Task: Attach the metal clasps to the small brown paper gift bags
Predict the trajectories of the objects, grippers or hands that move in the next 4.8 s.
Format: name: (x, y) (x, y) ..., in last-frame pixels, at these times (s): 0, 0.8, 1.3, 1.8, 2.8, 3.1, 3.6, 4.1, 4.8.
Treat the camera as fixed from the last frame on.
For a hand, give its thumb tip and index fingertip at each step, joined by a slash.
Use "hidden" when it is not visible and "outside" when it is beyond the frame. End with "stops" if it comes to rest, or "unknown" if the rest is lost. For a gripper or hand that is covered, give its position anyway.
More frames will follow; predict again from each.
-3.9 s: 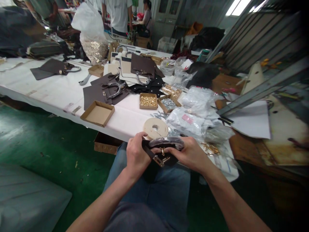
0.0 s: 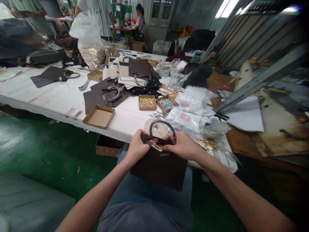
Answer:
brown bag panel with handle and beige backing: (159, 162) (151, 158) (153, 160) (190, 173) (177, 182) (170, 151) (160, 138) (160, 138) (157, 138)
left hand: (157, 141)/(148, 138) (134, 126)/(143, 134) (143, 136)/(154, 140) (232, 227)/(222, 179) (165, 179)/(160, 170) (159, 135)/(147, 143) (154, 123)/(142, 128) (153, 123)/(144, 119) (153, 122)/(148, 117)
right hand: (163, 148)/(163, 146) (154, 163)/(150, 150) (140, 175)/(160, 146) (197, 189)/(200, 183) (191, 174)/(183, 156) (178, 135)/(175, 126) (165, 125)/(165, 122) (165, 125)/(174, 121) (167, 126)/(176, 119)

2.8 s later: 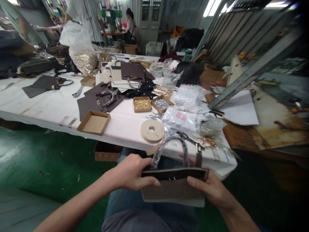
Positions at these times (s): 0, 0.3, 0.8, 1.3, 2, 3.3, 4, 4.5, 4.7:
brown bag panel with handle and beige backing: (174, 186) (165, 154) (156, 139) (157, 139) (154, 139) (156, 138) (157, 138) (154, 139) (155, 139)
left hand: (161, 184)/(156, 175) (153, 138)/(142, 146) (149, 124)/(137, 130) (148, 124)/(139, 121) (148, 123)/(144, 119) (146, 125)/(148, 123) (146, 125)/(148, 123) (149, 123)/(149, 123) (150, 123)/(149, 123)
right hand: (188, 175)/(180, 157) (173, 136)/(170, 126) (160, 126)/(161, 122) (161, 126)/(170, 120) (163, 126)/(172, 119) (164, 124)/(172, 117) (162, 121)/(160, 119) (199, 138)/(195, 137) (219, 134)/(216, 131)

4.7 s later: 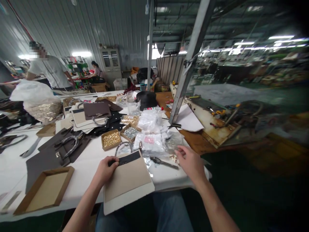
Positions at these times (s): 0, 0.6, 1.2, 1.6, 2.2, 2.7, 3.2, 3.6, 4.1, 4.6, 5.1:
small silver backing plate: hidden hidden hidden (170, 131) (122, 160) (123, 160) (121, 163) stops
right hand: (178, 151)/(177, 148) (172, 144)/(175, 146) (173, 138)/(172, 140) (170, 131)/(171, 136) (122, 161)/(125, 162) (122, 159)/(125, 161) (122, 160)/(122, 163) (123, 161)/(123, 163) (125, 161)/(122, 163) (125, 162)/(123, 162) (137, 153)/(137, 150)

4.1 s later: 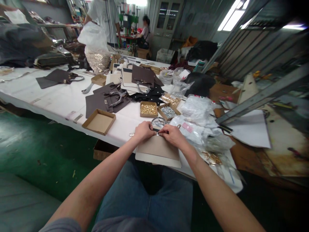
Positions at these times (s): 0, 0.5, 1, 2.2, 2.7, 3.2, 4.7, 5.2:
long black metal hand tool: hidden hidden hidden (177, 122) (170, 128) (168, 126) (168, 130) (169, 127)
right hand: (161, 133)/(158, 133) (161, 134)/(159, 133) (179, 132)/(178, 130) (169, 113)/(169, 113) (161, 114)/(164, 126) (157, 113)/(161, 124) (155, 120)/(156, 130) (159, 115)/(161, 127)

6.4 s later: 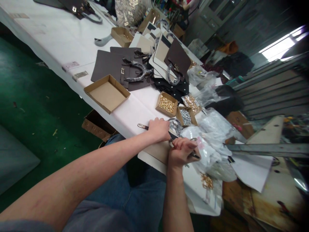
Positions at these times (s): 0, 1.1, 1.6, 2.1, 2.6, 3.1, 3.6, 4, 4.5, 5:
long black metal hand tool: (185, 150) (189, 144) (185, 128) (186, 131) (189, 135) (188, 139) (194, 140) (192, 137) (193, 138) (188, 134)
right hand: (192, 141)/(181, 150) (199, 131)/(188, 146) (187, 111)/(185, 123) unknown

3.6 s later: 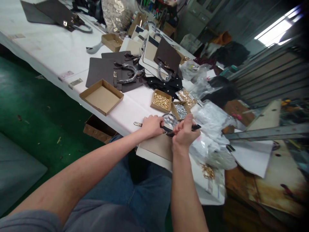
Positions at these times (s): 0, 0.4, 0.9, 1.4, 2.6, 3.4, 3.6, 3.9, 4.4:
long black metal hand tool: (184, 130) (183, 128) (184, 129) (178, 126) (183, 127) (169, 118) (170, 117) (175, 119) (175, 123)
right hand: (191, 113)/(184, 128) (186, 112)/(180, 126) (187, 113)/(180, 126) (181, 110)/(176, 125) (190, 111)/(185, 125) (170, 100)/(173, 111) (170, 100)/(174, 110) (174, 103)/(175, 112) (176, 109)/(174, 121)

